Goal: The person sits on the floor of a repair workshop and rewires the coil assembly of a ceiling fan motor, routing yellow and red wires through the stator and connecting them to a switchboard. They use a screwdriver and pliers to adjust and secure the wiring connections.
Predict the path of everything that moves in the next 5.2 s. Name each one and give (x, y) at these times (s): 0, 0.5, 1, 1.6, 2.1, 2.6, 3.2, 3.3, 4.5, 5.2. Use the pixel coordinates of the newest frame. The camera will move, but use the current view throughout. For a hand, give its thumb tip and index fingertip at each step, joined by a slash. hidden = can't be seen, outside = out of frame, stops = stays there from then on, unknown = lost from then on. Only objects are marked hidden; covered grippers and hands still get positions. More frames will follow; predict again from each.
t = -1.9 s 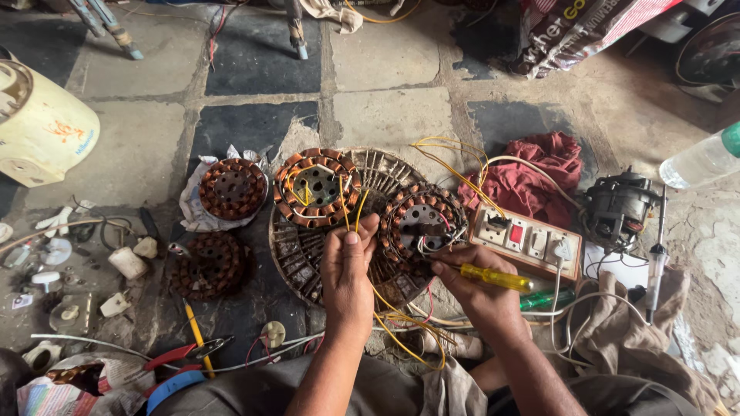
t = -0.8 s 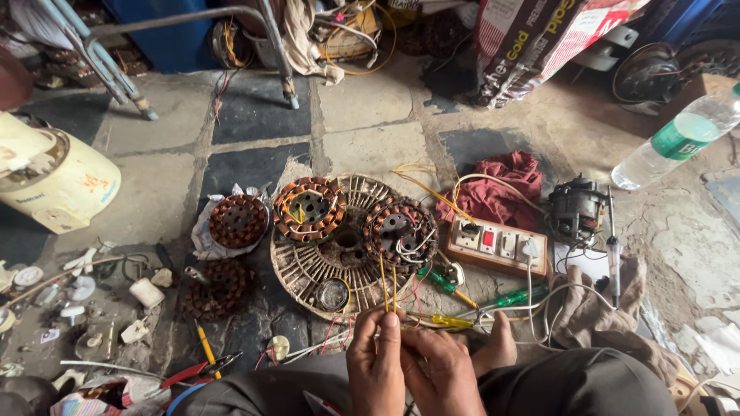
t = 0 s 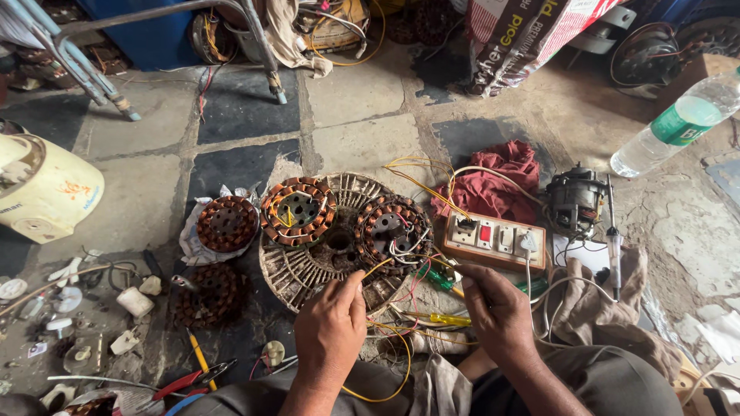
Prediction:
left hand: (357, 289)/(357, 273) (357, 290)/(357, 272) (359, 291)/(359, 273) (360, 296)/(359, 275) stops
right hand: (467, 281)/(461, 268) (462, 287)/(457, 273) (464, 293)/(461, 277) (466, 293)/(460, 275) (474, 286)/(472, 269) (465, 270)/(460, 249) (457, 262)/(455, 243) stops

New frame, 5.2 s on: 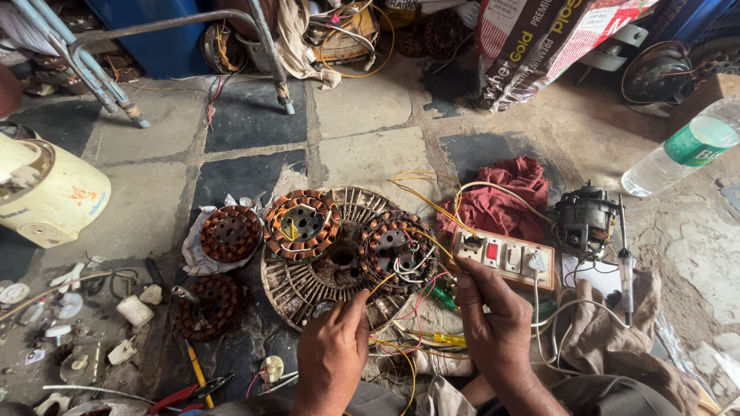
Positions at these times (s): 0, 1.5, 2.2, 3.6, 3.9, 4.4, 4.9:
yellow test wires with black plug: (380, 284) (381, 287) (380, 289) (393, 290) (392, 289) (391, 289) (398, 291)
left hand: (364, 315)/(360, 292) (363, 315)/(363, 292) (364, 316)/(363, 293) (377, 317)/(379, 291) (375, 319)/(377, 292) (375, 319)/(375, 293) (383, 317)/(384, 291)
right hand: (462, 280)/(461, 261) (477, 244)/(466, 236) (483, 248)/(471, 240) (479, 248)/(467, 241) stops

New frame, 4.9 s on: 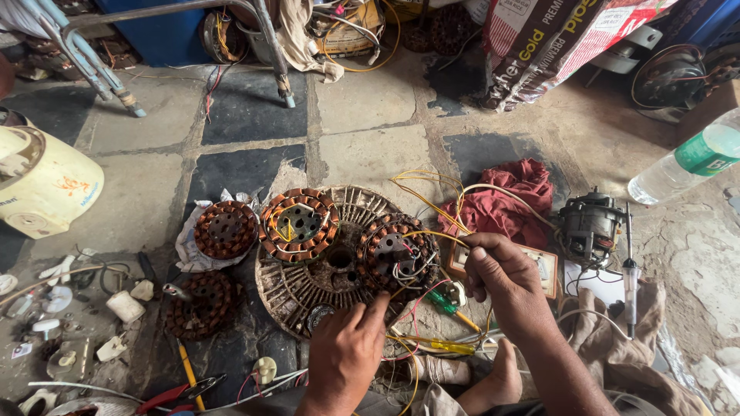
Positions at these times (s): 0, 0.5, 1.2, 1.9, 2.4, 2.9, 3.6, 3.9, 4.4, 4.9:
yellow test wires with black plug: (395, 294) (394, 290) (392, 294) (390, 291) (383, 276) (388, 290) stops
left hand: (380, 320)/(382, 293) (376, 320)/(378, 292) (373, 323)/(372, 296) (370, 322)/(369, 294) (368, 302)/(367, 279) (368, 313)/(372, 290) stops

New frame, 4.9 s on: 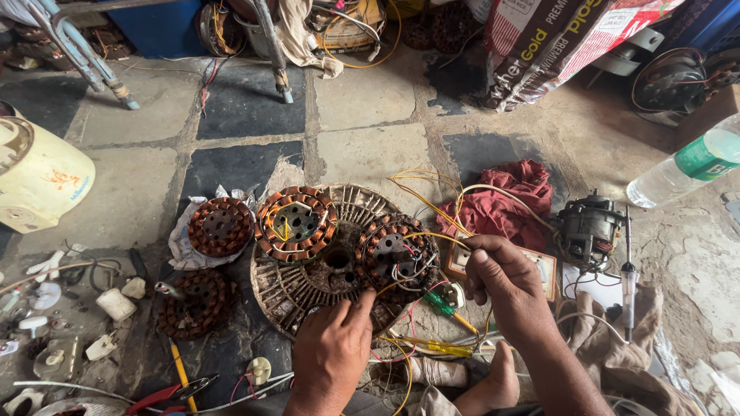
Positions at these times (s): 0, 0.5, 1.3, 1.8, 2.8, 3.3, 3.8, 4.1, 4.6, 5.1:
right hand: (478, 256)/(465, 247) (478, 256)/(465, 247) (492, 250)/(480, 238) (488, 257)/(475, 252) (486, 255)/(474, 246) (480, 255)/(469, 249) stops

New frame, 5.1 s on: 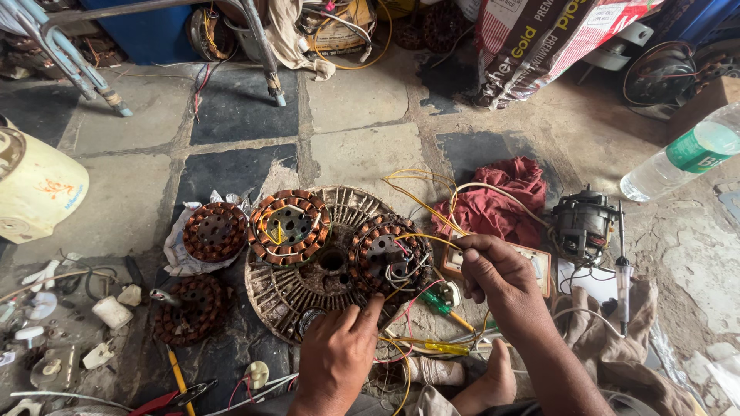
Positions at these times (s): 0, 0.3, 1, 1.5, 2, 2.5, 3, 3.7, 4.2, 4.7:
yellow test wires with black plug: (391, 295) (365, 282) (387, 364) (288, 360) (237, 355) (218, 357) (232, 362) (236, 363) (238, 362) (241, 360)
left hand: (373, 324)/(376, 295) (344, 311)/(344, 292) (385, 361)/(390, 350) (290, 362)/(296, 357) (240, 343)/(246, 340) (218, 347)/(226, 342) (232, 357)/(242, 349) (238, 355)/(247, 350) (240, 350)/(250, 349) (244, 349)/(255, 342)
right hand: (471, 256)/(459, 247) (512, 239)/(503, 223) (403, 393)/(405, 385) outside/(319, 414) (442, 302)/(447, 283) (449, 247)/(445, 209) (448, 234)/(452, 223) (451, 238)/(454, 224) (451, 235)/(455, 223) (467, 215)/(475, 208)

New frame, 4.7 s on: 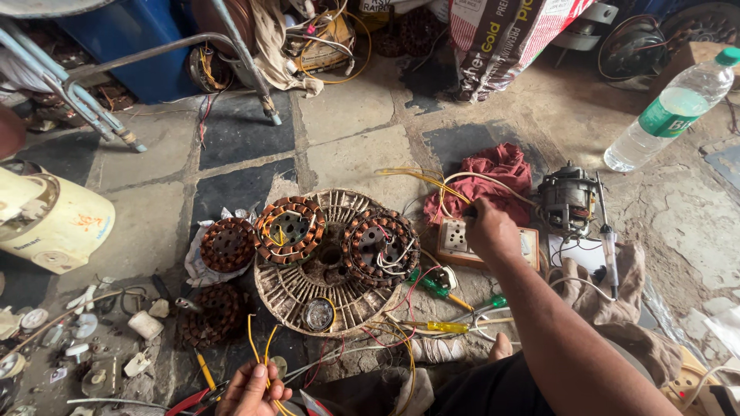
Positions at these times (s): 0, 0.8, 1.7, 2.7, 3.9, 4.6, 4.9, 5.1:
yellow test wires with black plug: (262, 358) (268, 359) (270, 365) (279, 354) (280, 354) (350, 399) (359, 392) (359, 393)
left hand: (265, 350)/(275, 343) (274, 362)/(271, 332) (280, 364)/(281, 347) (287, 358)/(286, 345) (286, 355)/(286, 339) (265, 337)/(256, 326) (257, 342)/(242, 335) (271, 336)/(264, 327)
right hand: (458, 205)/(466, 198) (464, 203)/(469, 201) (452, 206)/(468, 206) (437, 232)/(437, 216) (412, 248)/(417, 230) (414, 347)/(405, 343) (406, 352)/(402, 351) (407, 351)/(404, 349)

